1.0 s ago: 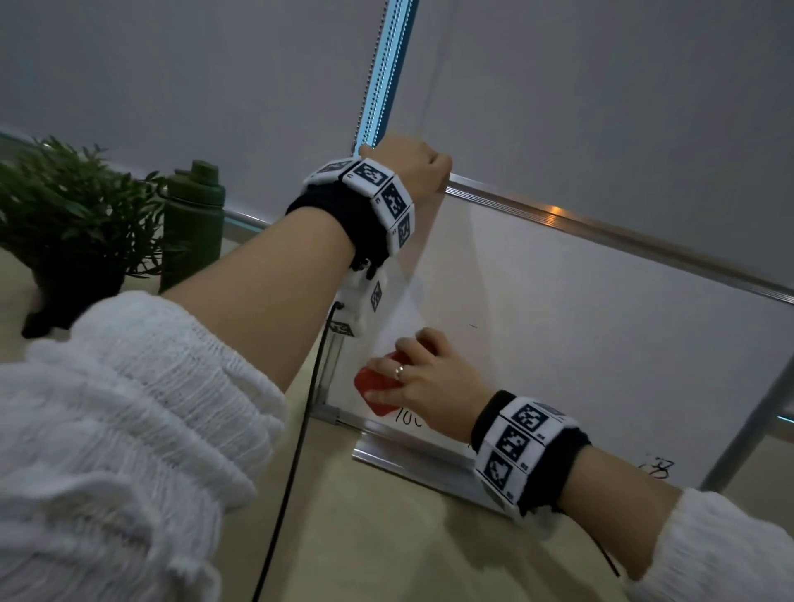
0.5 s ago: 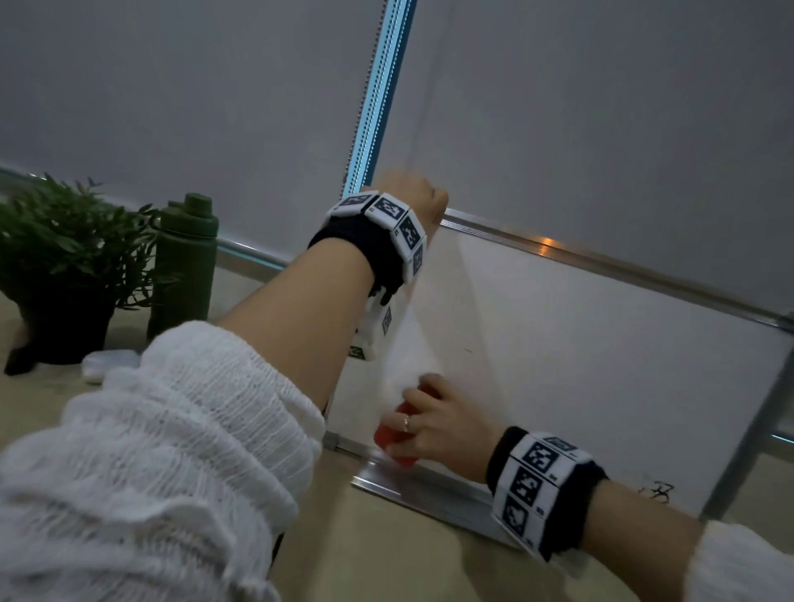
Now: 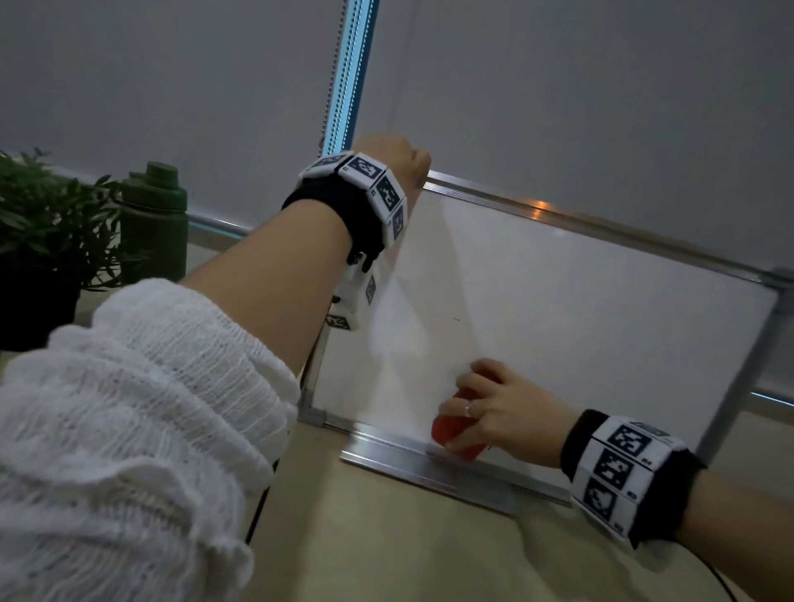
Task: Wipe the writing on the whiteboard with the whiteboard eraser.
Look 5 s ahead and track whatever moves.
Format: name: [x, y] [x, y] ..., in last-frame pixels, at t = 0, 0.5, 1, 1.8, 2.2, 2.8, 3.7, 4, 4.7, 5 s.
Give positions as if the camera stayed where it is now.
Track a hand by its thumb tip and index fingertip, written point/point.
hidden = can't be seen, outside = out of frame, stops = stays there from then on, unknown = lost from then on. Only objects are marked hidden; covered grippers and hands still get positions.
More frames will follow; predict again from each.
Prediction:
red whiteboard eraser: [464, 422] [465, 430] [466, 358] [503, 409] [513, 417] [556, 453] [605, 456] [558, 446] [623, 472] [646, 417]
small metal-framed whiteboard: [527, 350] [524, 346] [519, 342] [512, 336] [509, 340] [515, 343] [510, 336] stops
left hand: [408, 171]/[399, 171] [410, 169]/[394, 175] [414, 166]/[398, 196] [411, 158]/[394, 188] [414, 158]/[396, 192] [511, 186]/[501, 216] [517, 184]/[508, 213] stops
right hand: [481, 432]/[462, 446] [476, 435]/[451, 438] [479, 381]/[444, 355] [516, 420]/[480, 415] [530, 425]/[489, 421] [574, 466]/[537, 469] [621, 465]/[595, 479] [557, 460]/[542, 471] [654, 493]/[623, 441] [637, 474]/[654, 395]

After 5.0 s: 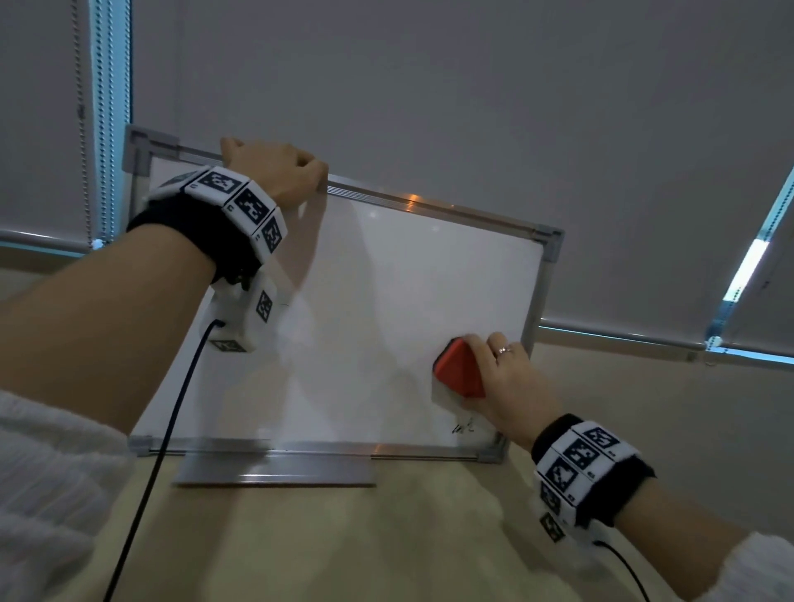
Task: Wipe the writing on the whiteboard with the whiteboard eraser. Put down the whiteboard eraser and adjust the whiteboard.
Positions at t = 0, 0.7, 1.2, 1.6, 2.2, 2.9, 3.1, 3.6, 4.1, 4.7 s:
red whiteboard eraser: [464, 367] [422, 419] [515, 407] [463, 418] [295, 419] [296, 458] [305, 457] stops
small metal-framed whiteboard: [337, 313] [333, 317] [335, 313] [342, 320] [335, 325] [352, 323] [351, 320] [364, 321] [360, 319] [354, 290]
left hand: [315, 161]/[316, 193] [315, 160]/[319, 189] [318, 159]/[311, 189] [324, 156]/[314, 181] [310, 154]/[306, 176] [289, 153]/[291, 165] [268, 149]/[276, 157] [169, 197]/[103, 129] [141, 337]/[155, 327] [196, 303]/[184, 302]
right hand: [466, 418]/[470, 346] [432, 445]/[417, 391] [486, 405]/[527, 361] [442, 417]/[472, 379] [285, 455]/[278, 363] [301, 459]/[271, 445] [366, 341]/[365, 328] [526, 355]/[516, 354] [502, 388]/[497, 363] [476, 354]/[477, 341]

